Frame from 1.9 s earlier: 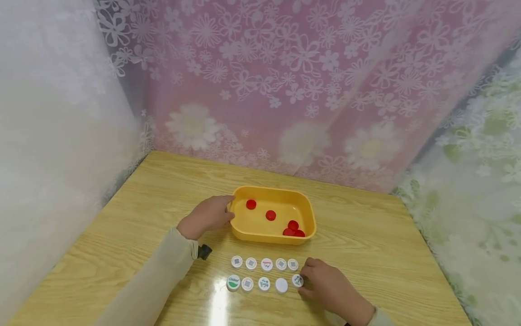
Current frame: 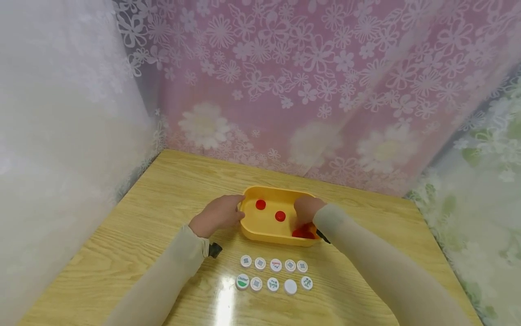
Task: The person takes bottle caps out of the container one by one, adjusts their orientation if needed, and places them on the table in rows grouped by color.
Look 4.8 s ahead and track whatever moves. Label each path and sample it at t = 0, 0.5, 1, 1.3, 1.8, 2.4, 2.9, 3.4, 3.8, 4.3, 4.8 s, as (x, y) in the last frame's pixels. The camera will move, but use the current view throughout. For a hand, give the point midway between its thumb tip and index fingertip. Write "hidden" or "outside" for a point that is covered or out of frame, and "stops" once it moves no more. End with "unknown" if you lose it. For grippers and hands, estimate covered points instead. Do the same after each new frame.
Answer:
red bottle cap: (304, 228) (299, 221) (293, 213) (268, 283) (245, 314) (240, 298) stops
right hand: (303, 224) (306, 220) (294, 218) (272, 285) (251, 316) (248, 302) (249, 299) (261, 303) (264, 296) (290, 216) (292, 217)

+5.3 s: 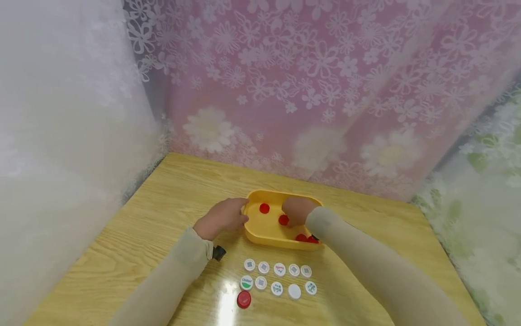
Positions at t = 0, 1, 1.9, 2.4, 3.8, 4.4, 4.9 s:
red bottle cap: (283, 220) (282, 206) (279, 300) (266, 289) (259, 299) stops
right hand: (292, 222) (290, 211) (284, 301) (270, 289) (267, 302) (292, 253) (307, 221)

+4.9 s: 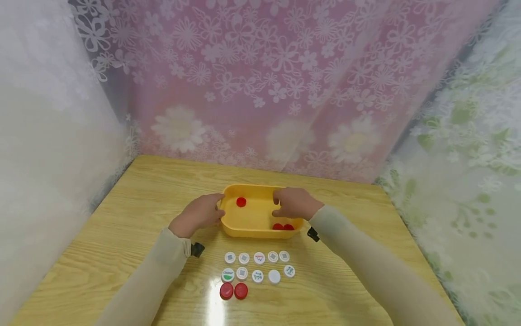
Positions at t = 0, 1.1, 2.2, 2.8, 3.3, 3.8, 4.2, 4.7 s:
red bottle cap: (278, 227) (276, 226) (275, 223) (269, 206) (262, 275) (259, 297) (256, 293) (254, 289)
right hand: (281, 211) (283, 227) (281, 224) (273, 212) (267, 275) (262, 299) stops

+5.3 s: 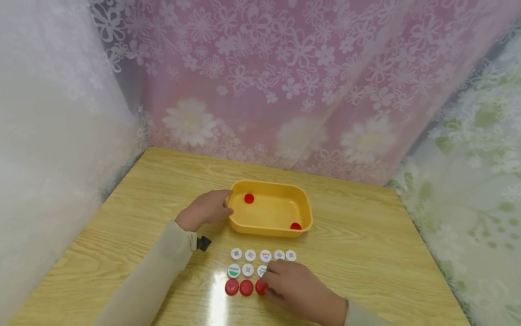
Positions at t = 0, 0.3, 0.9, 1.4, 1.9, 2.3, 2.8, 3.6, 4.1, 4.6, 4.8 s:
red bottle cap: (296, 226) (296, 226) (296, 226) (296, 226) (297, 227) (288, 215) stops
left hand: (239, 201) (238, 201) (238, 201) (239, 202) (238, 201) (238, 202) (242, 205) (244, 211) (242, 207) stops
right hand: (271, 289) (281, 251) (292, 204) (297, 222) (299, 226) (297, 219) stops

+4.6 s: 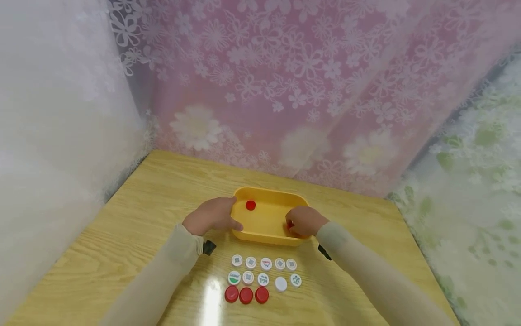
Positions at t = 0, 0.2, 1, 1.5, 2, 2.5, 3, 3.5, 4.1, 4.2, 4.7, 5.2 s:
red bottle cap: (291, 225) (291, 225) (291, 222) (288, 208) (286, 248) (294, 287) outside outside (284, 302) (282, 302) stops
right hand: (295, 229) (296, 229) (296, 226) (290, 212) (289, 251) (284, 304) (303, 319) outside (286, 309) (285, 306) (295, 300) (307, 274)

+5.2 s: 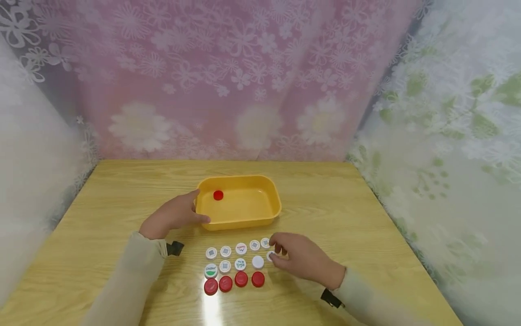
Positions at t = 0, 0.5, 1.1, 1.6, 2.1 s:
red bottle cap: (218, 195) (218, 195) (218, 195) (215, 200) (234, 199)
right hand: (275, 252) (251, 187) (221, 196) (218, 198) (238, 204)

